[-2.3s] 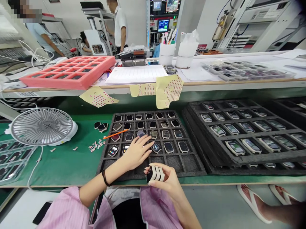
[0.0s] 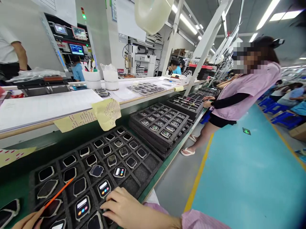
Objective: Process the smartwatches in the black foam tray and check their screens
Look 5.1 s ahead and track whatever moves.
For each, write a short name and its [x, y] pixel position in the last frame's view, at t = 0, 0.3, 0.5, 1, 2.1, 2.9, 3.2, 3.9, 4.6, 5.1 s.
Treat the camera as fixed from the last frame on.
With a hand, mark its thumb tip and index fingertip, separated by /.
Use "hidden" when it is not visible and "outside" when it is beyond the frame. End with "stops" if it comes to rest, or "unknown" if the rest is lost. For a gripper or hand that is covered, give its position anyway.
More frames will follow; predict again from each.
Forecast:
orange plastic stick: hidden [52, 200] [41, 216] outside outside outside outside outside outside outside
silver smartwatch: [58, 225] [58, 225] [58, 225] outside outside outside outside outside outside outside
silver smartwatch: [83, 207] [83, 207] [83, 207] [83, 207] [83, 207] [83, 207] [83, 207] [83, 207] [78, 216] [75, 223]
right hand: [103, 219]/[102, 211] [96, 213]/[93, 205] [81, 223]/[76, 222] outside outside outside outside outside outside [68, 222]/[76, 224]

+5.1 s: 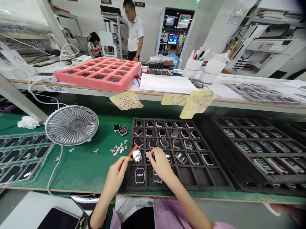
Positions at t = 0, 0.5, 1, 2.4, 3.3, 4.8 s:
orange plastic stick: [129, 156] [151, 161] [152, 162] [155, 160] [160, 163] [141, 150]
silver smartwatch: [149, 156] [158, 153] [159, 158] [153, 157] stops
left hand: [128, 159]/[131, 162] [147, 166]/[149, 175] [148, 166]/[150, 176] [150, 164]/[152, 172] [155, 167]/[157, 177] [139, 157]/[139, 161]
right hand: [148, 152]/[150, 158] [157, 144]/[156, 147] [154, 148]/[156, 155] [166, 149]/[163, 150] [166, 148]/[166, 152] [176, 150]/[174, 150]

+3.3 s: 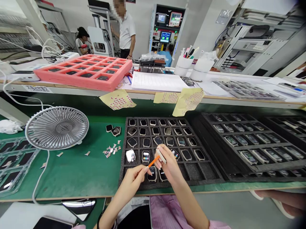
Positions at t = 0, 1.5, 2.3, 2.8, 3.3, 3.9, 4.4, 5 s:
orange plastic stick: [153, 162] [134, 150] [161, 164] [154, 161] [114, 153] [138, 189] [127, 180] [118, 175]
silver smartwatch: [175, 154] [172, 153] [169, 157] [162, 160] [174, 155] stops
left hand: [148, 167]/[151, 177] [132, 158]/[132, 161] [156, 168]/[159, 179] [159, 164]/[156, 172] [114, 156]/[113, 161] [130, 193]/[133, 195] [123, 185]/[130, 180] [116, 183]/[122, 179]
right hand: [158, 147]/[158, 151] [169, 148]/[168, 149] [166, 147]/[167, 152] [159, 151]/[160, 157] [173, 149]/[172, 151] [158, 193]/[155, 195] [170, 190]/[168, 191] [137, 173]/[139, 175]

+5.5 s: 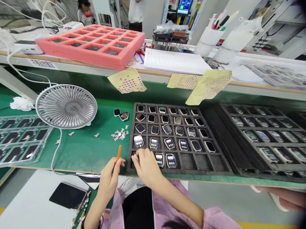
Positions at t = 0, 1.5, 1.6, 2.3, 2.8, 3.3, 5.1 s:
orange plastic stick: [119, 154] [147, 160] [142, 156] [118, 135] [122, 141] [136, 149] [128, 144]
silver smartwatch: [136, 159] [153, 157] [151, 157] [140, 158] stops
silver smartwatch: [159, 160] hidden hidden hidden [157, 160] [154, 157] hidden
left hand: [120, 161]/[124, 163] [143, 165]/[145, 175] [143, 162]/[143, 172] [120, 137]/[119, 138] [124, 143]/[124, 141] [134, 153]/[138, 158] [128, 149]/[128, 151]
right hand: [132, 158]/[135, 160] [149, 146]/[151, 155] [148, 146]/[148, 153] [141, 154]/[140, 152] [157, 157]/[155, 153] [151, 154]/[148, 152] unknown

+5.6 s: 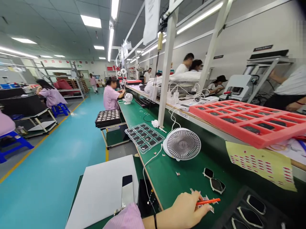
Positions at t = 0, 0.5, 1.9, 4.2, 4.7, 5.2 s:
orange plastic stick: [208, 202] outside outside hidden [205, 211] [211, 210]
left hand: [211, 210]/[204, 205] outside outside unknown

